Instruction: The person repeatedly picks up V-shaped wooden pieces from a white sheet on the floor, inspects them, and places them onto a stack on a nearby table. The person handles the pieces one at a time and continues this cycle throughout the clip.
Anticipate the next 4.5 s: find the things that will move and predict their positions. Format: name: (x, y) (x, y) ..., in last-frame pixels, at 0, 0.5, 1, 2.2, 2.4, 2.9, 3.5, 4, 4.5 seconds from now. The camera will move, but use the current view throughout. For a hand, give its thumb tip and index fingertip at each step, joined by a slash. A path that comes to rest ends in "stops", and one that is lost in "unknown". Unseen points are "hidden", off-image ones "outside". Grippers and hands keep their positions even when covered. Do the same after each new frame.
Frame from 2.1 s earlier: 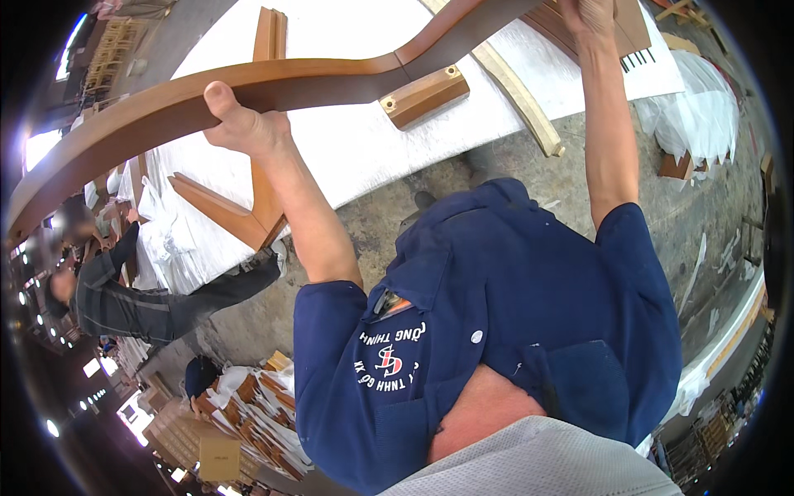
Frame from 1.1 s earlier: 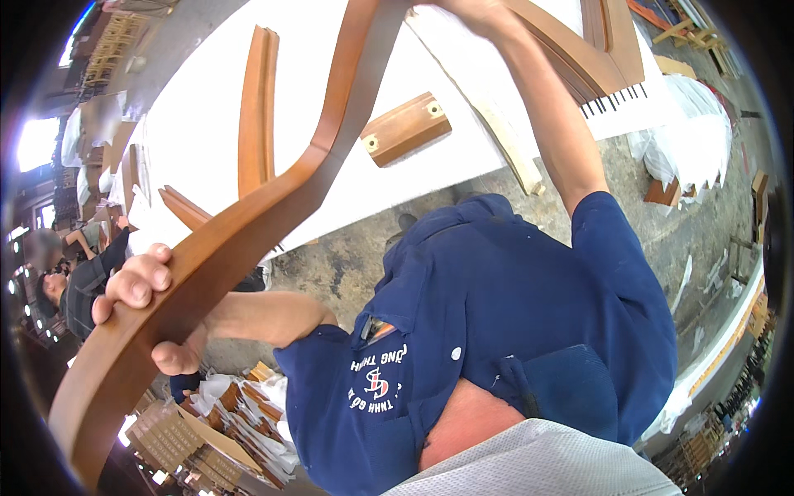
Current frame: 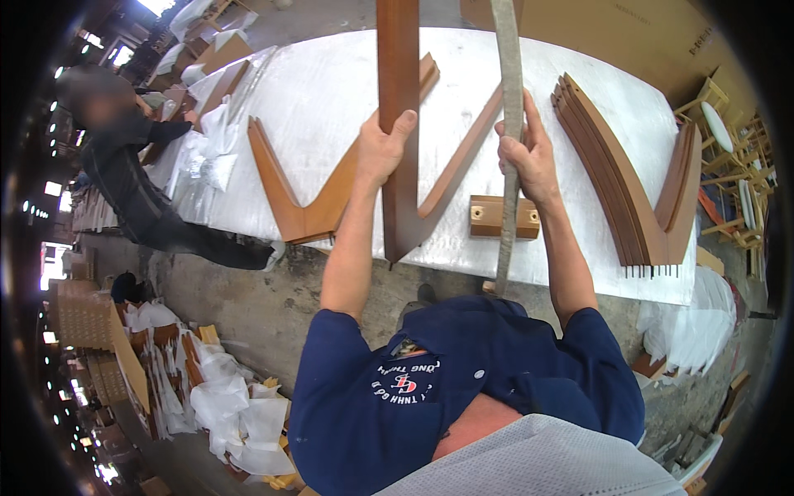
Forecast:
brown V-shaped wooden piece: (403, 229) (402, 231) (396, 239) (346, 261) (347, 256) (392, 221) (422, 203) (331, 247) (295, 221)
pale curved wooden template strip: (511, 130) (460, 109) (449, 127) (396, 220) (406, 196) (439, 105) (570, 193) (558, 177) (558, 177)
left hand: (413, 112)/(408, 111) (398, 108)/(413, 111) (404, 109)/(424, 108) (433, 135)/(447, 108) (441, 136)/(448, 109) (424, 138)/(430, 111) (437, 213)/(422, 188) (306, 192)/(305, 173) (269, 180)/(272, 189)
right hand: (504, 139)/(516, 93) (452, 134)/(476, 89) (436, 136)/(474, 94) (458, 104)/(443, 89) (460, 111)/(445, 97) (437, 114)/(458, 92) (564, 178)/(566, 178) (465, 143)/(450, 148) (385, 123)/(395, 138)

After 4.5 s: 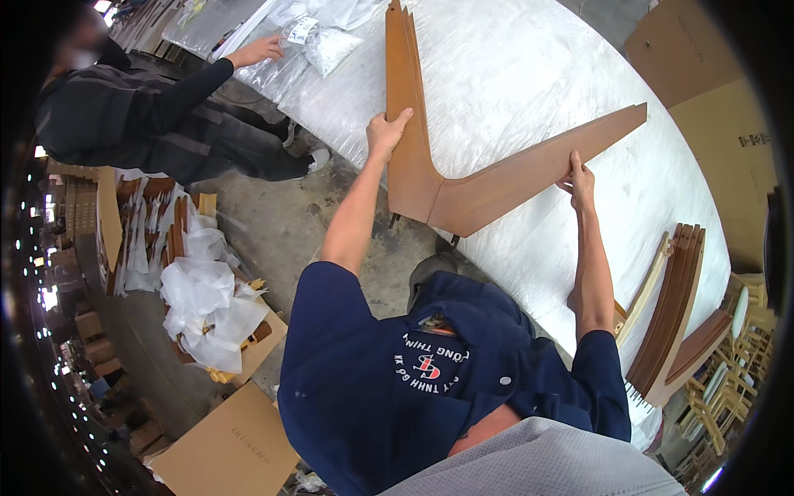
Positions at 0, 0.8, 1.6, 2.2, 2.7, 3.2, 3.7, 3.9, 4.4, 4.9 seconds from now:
brown V-shaped wooden piece: (663, 389) (663, 389) (655, 391) (645, 370) (640, 377) (648, 410) (587, 409) (579, 368) (578, 360) (585, 378)
pale curved wooden template strip: (648, 285) (643, 304) (630, 341) (630, 341) (630, 341) (630, 341) (635, 313) (643, 328) (674, 360) (681, 352)
left hand: (409, 111)/(401, 118) (475, 133)/(464, 112) (692, 353)/(693, 349) (703, 356)/(713, 317) (660, 329)/(655, 297) (639, 465)/(688, 436) (664, 308)/(666, 283) (668, 278)/(668, 247) (659, 251)/(653, 217) (669, 264)/(659, 222)
right hand: (574, 150)/(565, 163) (644, 300)/(661, 305) (650, 378)/(671, 377) (701, 404)/(709, 389) (689, 387)/(696, 370) (717, 353)/(719, 318) (622, 300)/(642, 293) (637, 322)/(643, 310) (648, 318)/(683, 287) (678, 274)/(711, 254)

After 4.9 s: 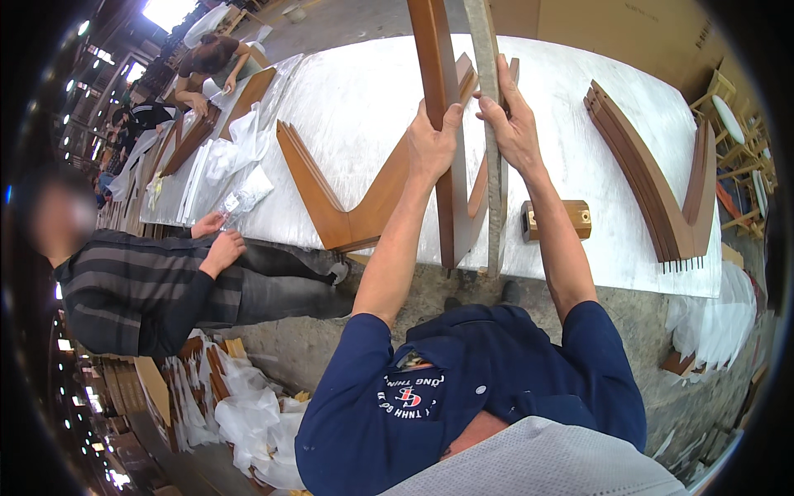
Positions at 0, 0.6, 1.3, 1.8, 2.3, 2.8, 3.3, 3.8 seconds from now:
brown V-shaped wooden piece: (457, 236) (473, 237) (464, 216) (443, 241) (348, 232) (355, 214) stops
pale curved wooden template strip: (491, 118) (501, 122) (618, 195) (596, 195) stops
left hand: (461, 104)/(446, 95) (486, 122)/(484, 102) (482, 206)/(471, 190) (405, 184)/(406, 174) (303, 202)/(309, 206) (327, 169)/(314, 167) (637, 209)/(627, 200) (666, 179)/(665, 177)
right hand: (482, 100)/(498, 58) (482, 100)/(511, 68) (623, 168)/(618, 176) (513, 144)/(513, 155) (427, 138)/(432, 149) (487, 136)/(485, 144) (658, 221)/(675, 205) (663, 229)/(681, 210)

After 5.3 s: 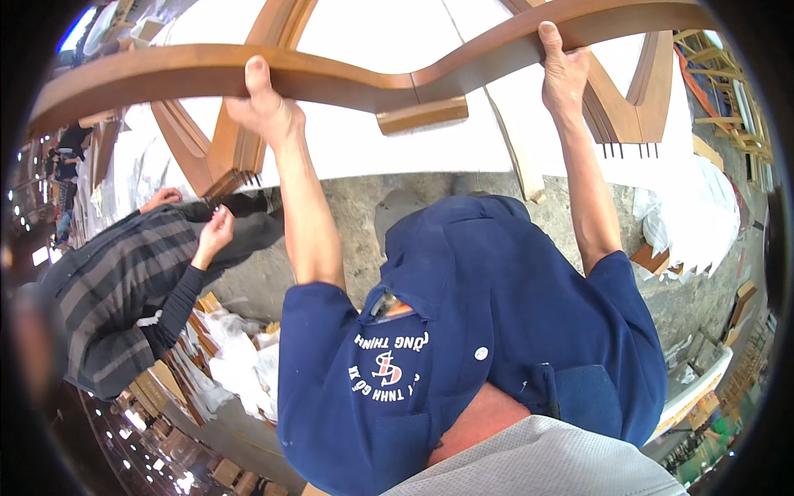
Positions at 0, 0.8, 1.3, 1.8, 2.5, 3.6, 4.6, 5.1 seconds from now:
brown V-shaped wooden piece: (412, 89) (290, 164) (215, 165) (188, 180) (171, 204) (226, 163) (202, 175) (209, 177)
pale curved wooden template strip: (506, 112) (484, 67) (509, 75) (268, 12) (244, 43) (406, 26) (489, 61) (489, 61)
left hand: (255, 63)/(238, 55) (209, 73)/(207, 58) (236, 50)/(234, 43) (230, 26)/(228, 19) (206, 32)/(222, 10) (254, 68)/(245, 54) (157, 153)/(167, 140) (178, 162)/(183, 162)
right hand: (543, 31)/(561, 20) (483, 104)/(507, 82) (512, 122)/(528, 94) (244, 30)/outside (247, 45)/outside (414, 0)/outside (303, 31)/(314, 36) (254, 52)/(276, 55)

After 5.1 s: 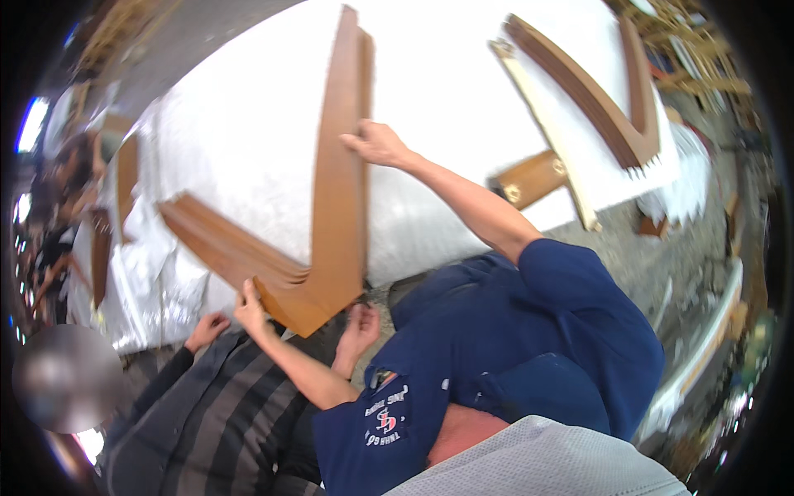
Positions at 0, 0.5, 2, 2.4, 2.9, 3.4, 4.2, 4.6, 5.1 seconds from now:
brown V-shaped wooden piece: (643, 146) (645, 146) (642, 247) (633, 216) (594, 239) (565, 289) (570, 268) (588, 276) (600, 285)
pale curved wooden template strip: (550, 126) (550, 126) (550, 126) (550, 126) (550, 126) (530, 131) (619, 109) (580, 116) (582, 141)
left hand: (239, 284)/(239, 281) (424, 165)/(410, 149) (570, 221)/(511, 193) (507, 207)/(448, 177) (483, 188)/(437, 169) (474, 217)/(433, 207) (487, 134)/(472, 131) (529, 125)/(493, 117) (551, 136)/(511, 98)
right hand: (342, 140)/(361, 142) (608, 136)/(625, 118) (686, 132)/(670, 105) (652, 109)/(629, 88) (626, 66)/(595, 27) (537, 174)/(542, 153) (631, 96)/(601, 66) (565, 96)/(576, 33) (565, 117)/(563, 42)

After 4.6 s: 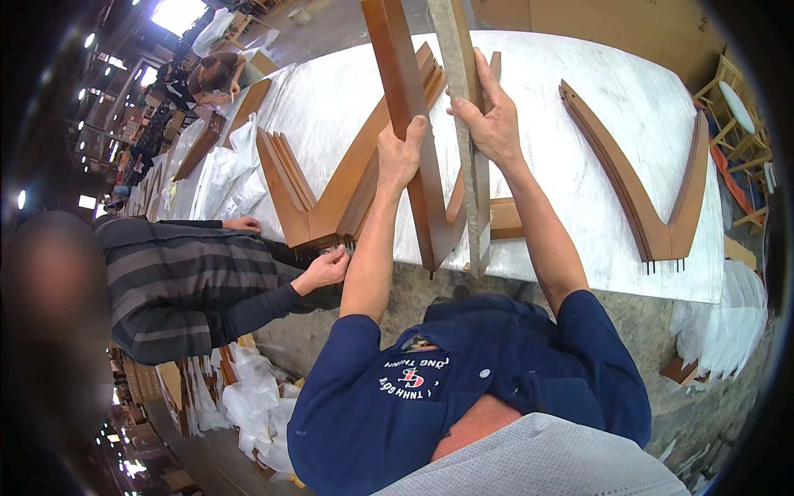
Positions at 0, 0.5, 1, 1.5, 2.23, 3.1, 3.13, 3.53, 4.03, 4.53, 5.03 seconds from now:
brown V-shaped wooden piece: (437, 242) (439, 248) (424, 255) (424, 237) (469, 226) (415, 247) (409, 249) (303, 212) (300, 223) (308, 217) (308, 217)
pale curved wooden template strip: (466, 112) (450, 125) (435, 220) (423, 158) (442, 89) (579, 181) stops
left hand: (420, 116)/(422, 118) (427, 120)/(432, 105) (436, 123)/(438, 99) (432, 136)/(430, 113) (389, 133)/(405, 128) (451, 191)/(436, 166) (443, 186)/(429, 163) (277, 163)/(291, 157) (261, 180)/(265, 188) (268, 162)/(261, 168) (623, 171)/(610, 167)
right hand: (459, 98)/(476, 50) (440, 107)/(464, 59) (443, 79)/(458, 49) (417, 95)/(443, 60) (398, 107)/(433, 79) (560, 144)/(571, 139) (545, 140)/(557, 134) (450, 111)/(449, 122) (370, 127)/(385, 137) (499, 131)/(516, 124) (634, 215)/(654, 200)

